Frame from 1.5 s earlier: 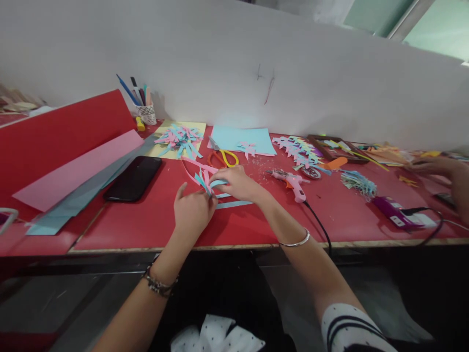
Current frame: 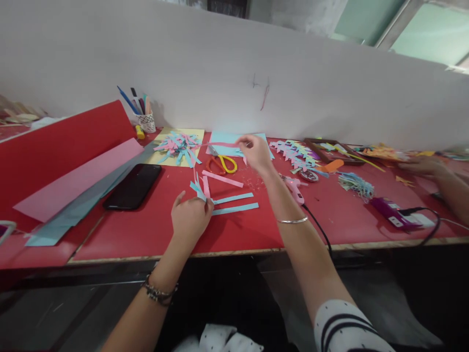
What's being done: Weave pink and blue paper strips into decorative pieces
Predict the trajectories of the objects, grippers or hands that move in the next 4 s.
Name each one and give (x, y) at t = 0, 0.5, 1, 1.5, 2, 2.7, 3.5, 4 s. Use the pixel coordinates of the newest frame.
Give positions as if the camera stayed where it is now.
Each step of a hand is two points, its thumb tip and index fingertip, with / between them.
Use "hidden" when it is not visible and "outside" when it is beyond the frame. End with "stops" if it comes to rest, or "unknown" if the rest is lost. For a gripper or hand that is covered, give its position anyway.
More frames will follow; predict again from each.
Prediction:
long pink paper strip: (205, 146) (328, 128) (221, 238) (222, 231) (219, 226) (216, 220) (215, 209) (223, 199)
right hand: (241, 144)/(234, 146) (311, 109)/(310, 90) (217, 185)/(208, 189) (208, 182)/(202, 183) (223, 198)/(220, 198) (222, 197)/(214, 200) (217, 204)/(214, 198) (221, 200)/(231, 197)

